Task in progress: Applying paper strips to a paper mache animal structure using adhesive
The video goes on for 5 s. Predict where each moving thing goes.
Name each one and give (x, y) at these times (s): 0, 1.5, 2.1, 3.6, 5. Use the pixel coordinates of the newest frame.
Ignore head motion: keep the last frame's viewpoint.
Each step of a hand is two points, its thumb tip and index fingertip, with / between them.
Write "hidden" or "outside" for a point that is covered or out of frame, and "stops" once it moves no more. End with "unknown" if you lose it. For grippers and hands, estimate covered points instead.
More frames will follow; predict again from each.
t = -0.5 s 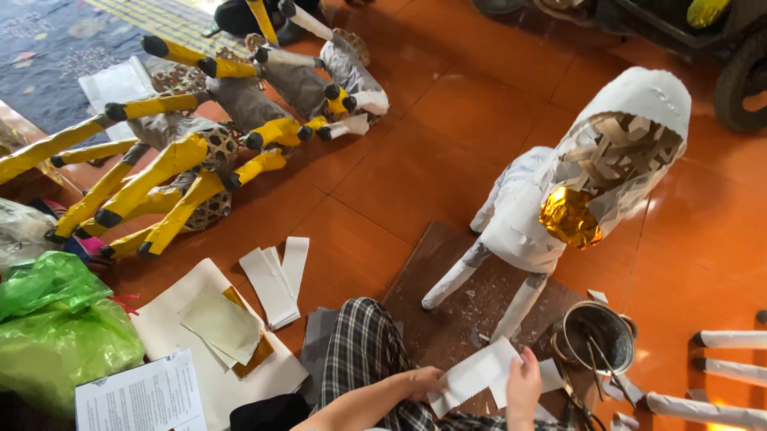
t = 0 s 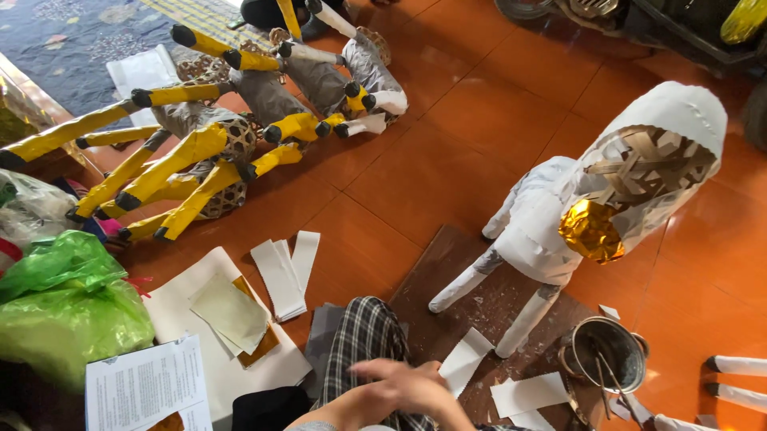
thin glue brush: (602, 385) (582, 368) (574, 372) outside (506, 401)
right hand: (370, 395)/(352, 379) (574, 393)/(582, 393) (570, 399)/(558, 396) outside outside/(504, 413)

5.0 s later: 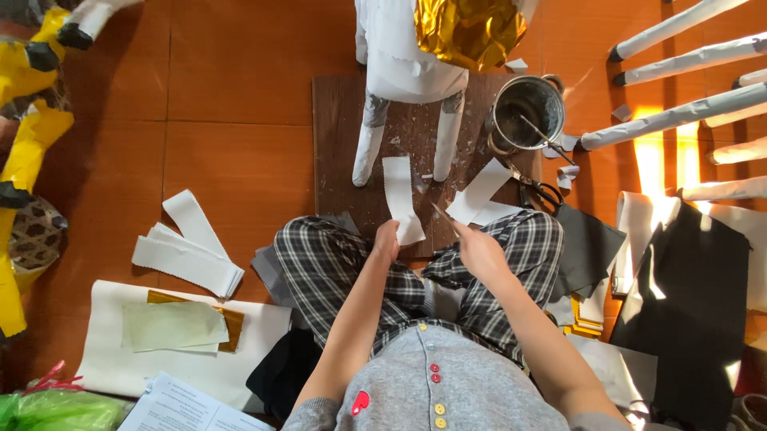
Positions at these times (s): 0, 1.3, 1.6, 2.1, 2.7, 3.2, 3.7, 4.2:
white paper strip: (400, 199) (401, 209) (406, 209) (401, 216) stops
thin glue brush: (448, 219) (515, 186) (517, 150) (521, 158) stops
left hand: (401, 221)/(395, 225) (402, 233)/(404, 231) (411, 232)/(413, 229) (407, 228)/(409, 229) (406, 229)/(411, 226) (407, 230)/(409, 230) (396, 217)/(411, 232) (394, 235)/(394, 215)
right hand: (461, 247)/(452, 226) (519, 210)/(519, 198) (532, 166)/(532, 149) (417, 261)/(404, 237) (418, 246)/(413, 242) (416, 245)/(408, 239) (418, 234)/(414, 231) (420, 232)/(418, 230)

